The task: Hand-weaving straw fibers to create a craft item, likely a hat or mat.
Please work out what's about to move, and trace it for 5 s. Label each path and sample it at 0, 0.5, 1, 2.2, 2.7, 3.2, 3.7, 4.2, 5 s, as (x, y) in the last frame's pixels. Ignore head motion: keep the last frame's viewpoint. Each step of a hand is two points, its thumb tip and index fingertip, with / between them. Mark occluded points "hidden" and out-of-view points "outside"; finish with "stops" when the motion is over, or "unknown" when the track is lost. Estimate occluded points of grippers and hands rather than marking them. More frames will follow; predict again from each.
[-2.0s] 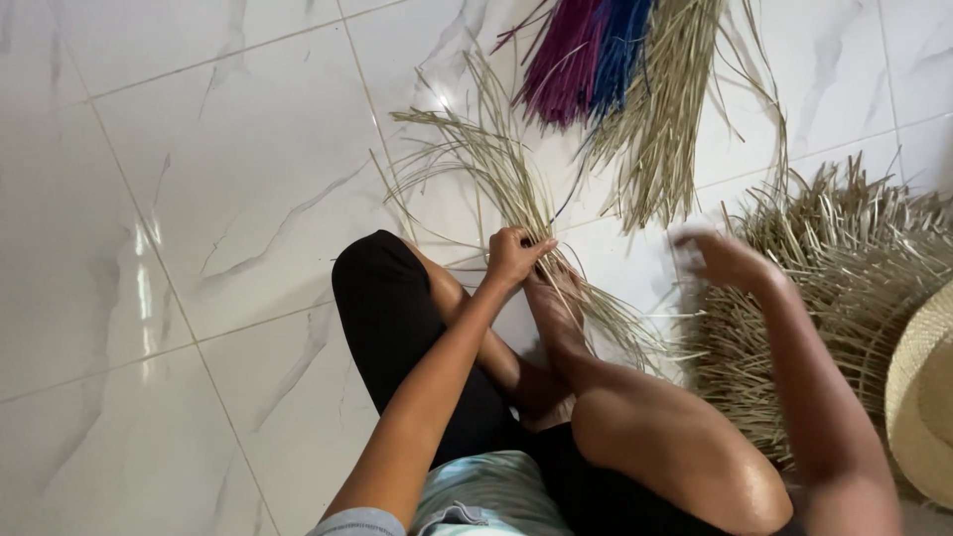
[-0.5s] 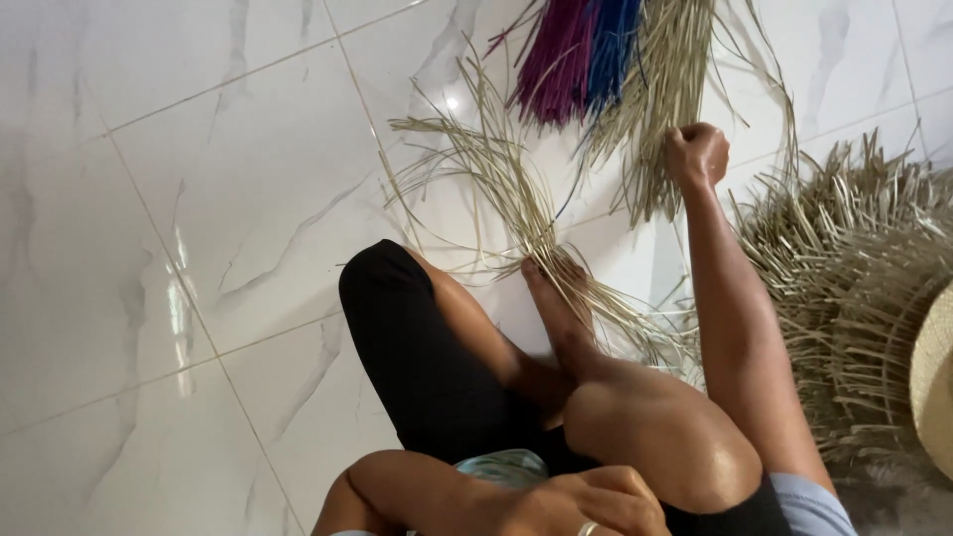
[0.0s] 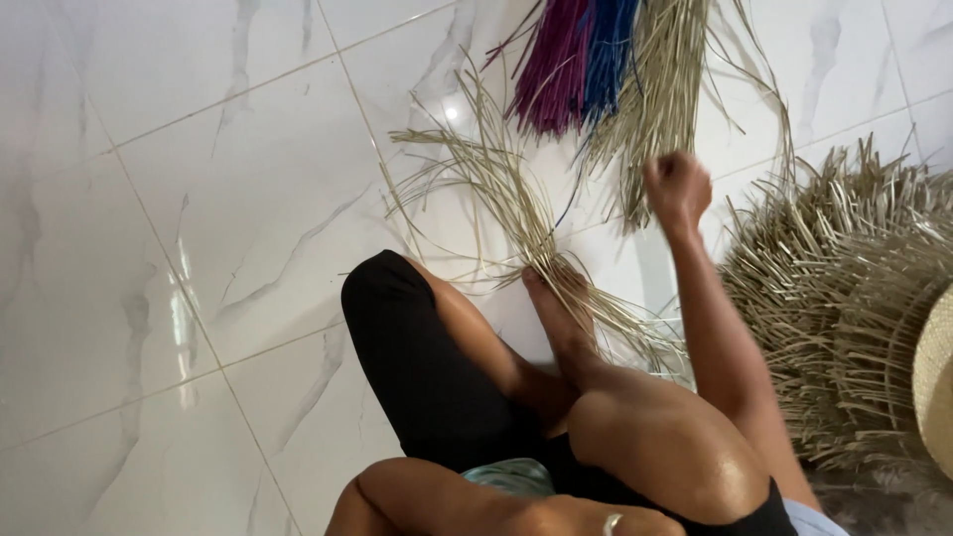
single natural straw strand: (660, 158) (602, 230) (560, 269) (512, 284) (534, 234) (523, 183) (568, 219) (580, 189) (489, 232)
right hand: (655, 169)/(656, 175) (586, 239)/(591, 242) (556, 278)/(558, 277) (523, 284)/(515, 280) (581, 199)/(578, 200) (732, 156)/(731, 171) (578, 204)/(576, 198) (708, 148)/(706, 139) (572, 241)/(567, 241)

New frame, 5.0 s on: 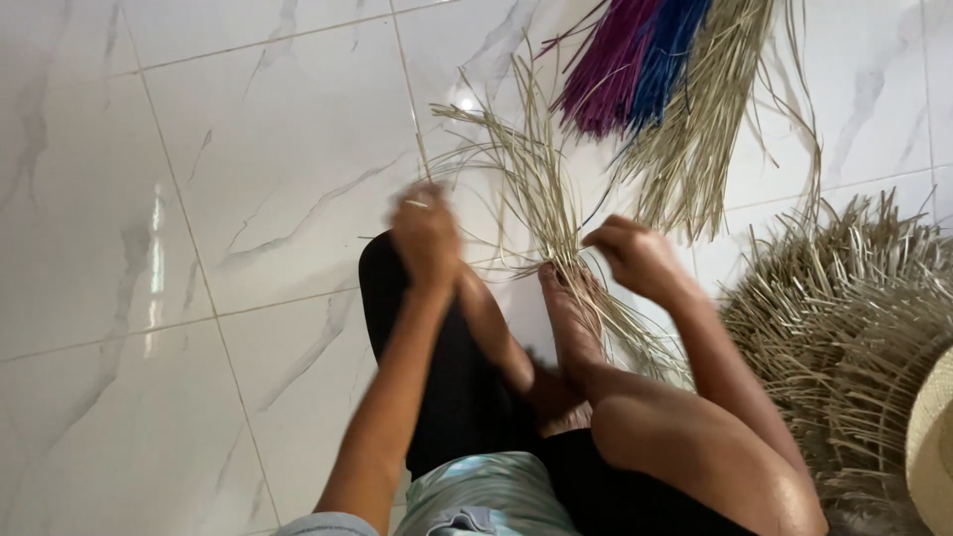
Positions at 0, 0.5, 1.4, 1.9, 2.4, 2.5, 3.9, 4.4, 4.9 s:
single natural straw strand: (514, 223) (560, 256) (561, 248) hidden hidden hidden hidden hidden hidden
left hand: (442, 209)/(443, 192) (552, 261)/(554, 257) (558, 253)/(555, 251) (550, 256)/(547, 255) (546, 255)/(547, 255) (545, 257)/(547, 255) (546, 255)/(549, 256) (550, 255)/(551, 253) (555, 255)/(553, 256)
right hand: (594, 244)/(589, 243) (575, 260)/(583, 258) (579, 245)/(587, 239) (567, 276)/(570, 252) (554, 251)/(561, 247) (550, 247)/(560, 245) (554, 243)/(563, 241) (555, 246)/(563, 242) (564, 252)/(565, 252)

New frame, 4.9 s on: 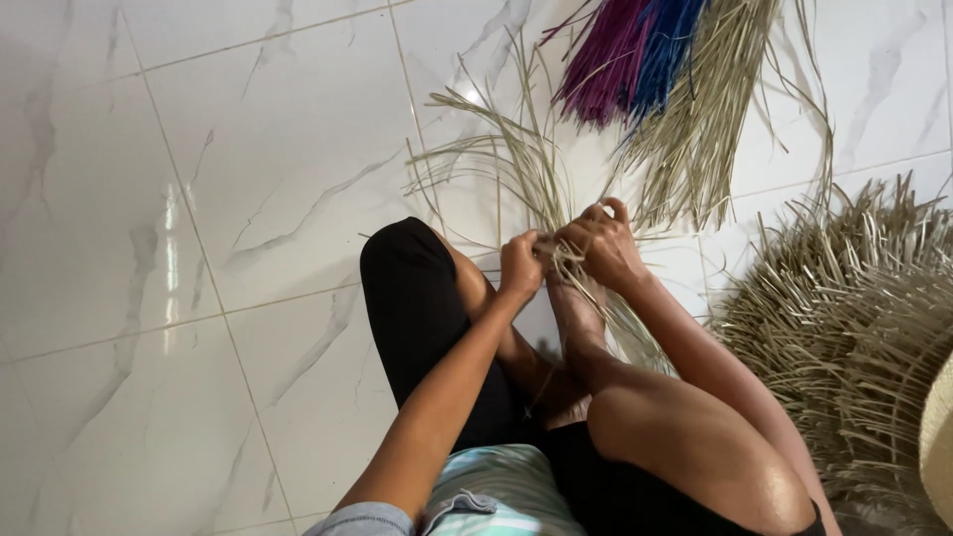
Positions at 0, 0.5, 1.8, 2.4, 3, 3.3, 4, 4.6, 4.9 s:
single natural straw strand: hidden hidden hidden hidden hidden (654, 167) (571, 258) (529, 281) (545, 248)
left hand: (557, 243)/(554, 244) (554, 243)/(555, 243) (575, 244)/(553, 242) (460, 128)/(453, 141) (445, 160)/(429, 163) (457, 170)/(444, 168) (560, 259)/(561, 256) (519, 282)/(521, 284) (506, 267)/(506, 267)
right hand: (566, 239)/(567, 239) (565, 251)/(570, 249) (555, 282)/(570, 270) (699, 344)/(697, 323) (673, 159)/(678, 153) (654, 171)/(662, 175) (567, 275)/(572, 270) (533, 279)/(547, 278) (582, 237)/(583, 231)

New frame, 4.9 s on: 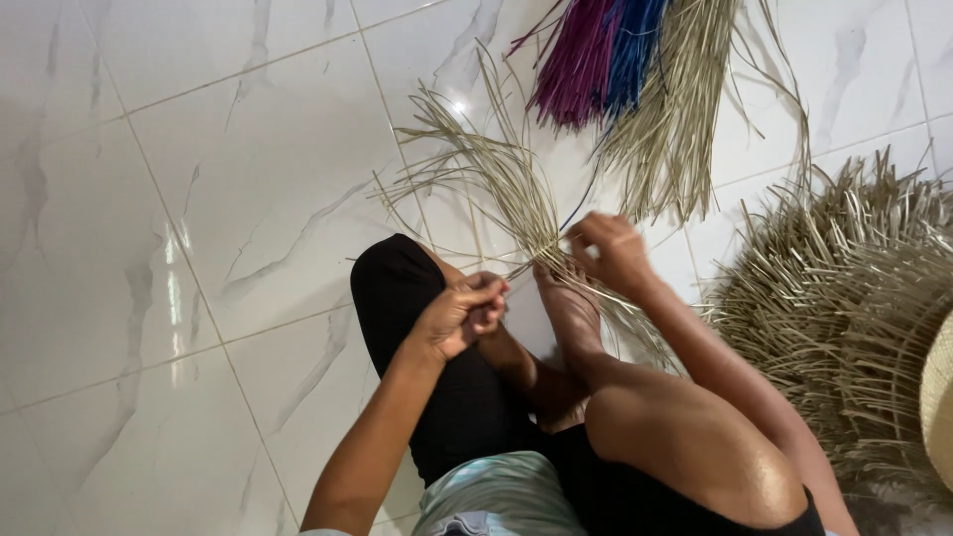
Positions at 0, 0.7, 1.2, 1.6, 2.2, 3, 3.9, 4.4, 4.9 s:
single natural straw strand: (536, 259) (187, 161) (545, 218) (546, 232) (538, 185) (559, 206) (567, 228) (549, 247) hidden
left hand: (498, 282)/(498, 281) (34, 260)/(42, 246) (525, 241)/(541, 225) (538, 249)/(539, 247) (310, 205)/(316, 199) (493, 220)/(496, 217) (544, 250)/(543, 249) (542, 255)/(538, 254) (537, 259)/(534, 257)
right hand: (574, 244)/(574, 238) (774, 197)/(773, 210) (552, 233)/(547, 221) (556, 224)/(558, 226) (730, 173)/(727, 187) (685, 178)/(675, 190) (604, 206)/(607, 208) (560, 237)/(567, 229) (560, 241)/(571, 238)

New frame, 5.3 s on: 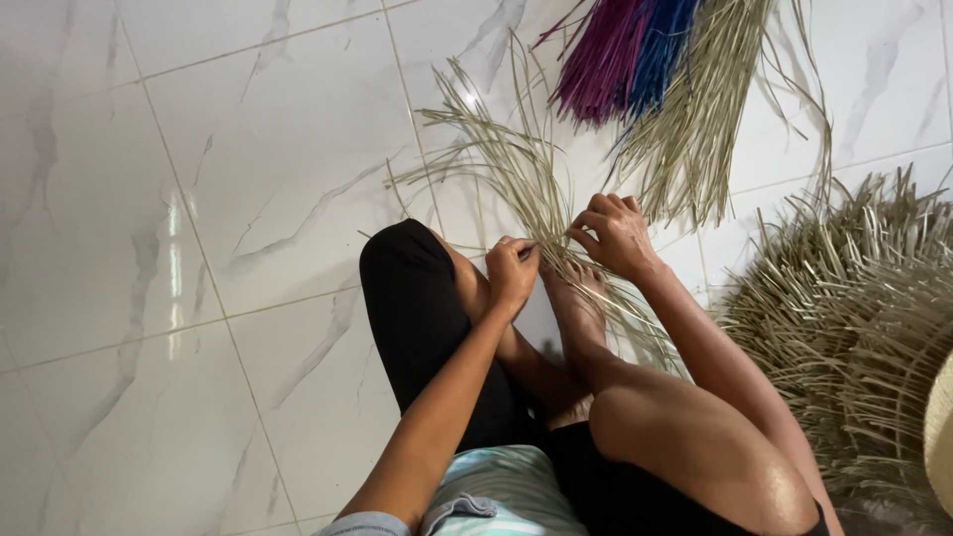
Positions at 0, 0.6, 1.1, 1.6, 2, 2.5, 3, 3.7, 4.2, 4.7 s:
left hand: (541, 248)/(539, 246) (544, 248)/(542, 246) (545, 248)/(546, 248) (549, 248)/(546, 248) (543, 247)/(535, 243) (548, 246)/(550, 245) (554, 248)/(554, 248) (555, 248)/(551, 249) (559, 243)/(548, 241) (570, 253)/(550, 261)
right hand: (570, 232)/(582, 232) (555, 248)/(564, 242) (549, 244)/(558, 237) (551, 245)/(559, 245) (546, 239)/(558, 236) (551, 239)/(562, 231) (562, 259)/(561, 255) (560, 268)/(561, 264) (557, 280)/(575, 277) (627, 326)/(623, 309)

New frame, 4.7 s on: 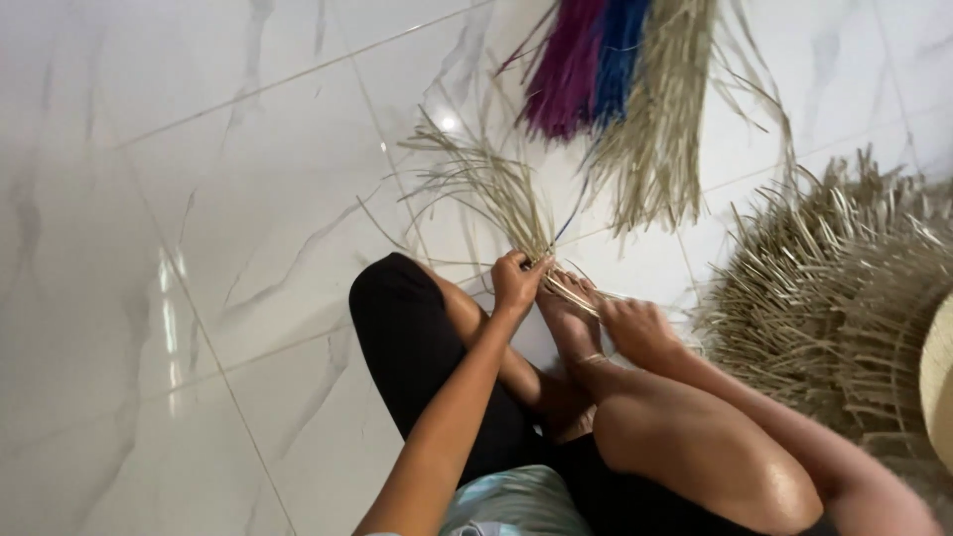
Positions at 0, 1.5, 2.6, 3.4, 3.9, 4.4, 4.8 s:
partly woven straw bundle: (542, 259) (600, 253) stops
single natural straw strand: hidden (562, 278) (535, 228) (521, 181) (544, 237) (550, 202) (544, 175)
left hand: (554, 262)/(535, 272) (554, 281)/(554, 287) (437, 261)/(440, 255) (441, 183)/(452, 188) (534, 251)/(539, 246) (422, 250)/(414, 246) (425, 217)/(420, 202)
right hand: (619, 327)/(613, 311) (561, 294)/(572, 295) (626, 201)/(628, 200) (608, 193)/(611, 196) (551, 239)/(560, 242) (675, 175)/(676, 176) (659, 176)/(654, 171)

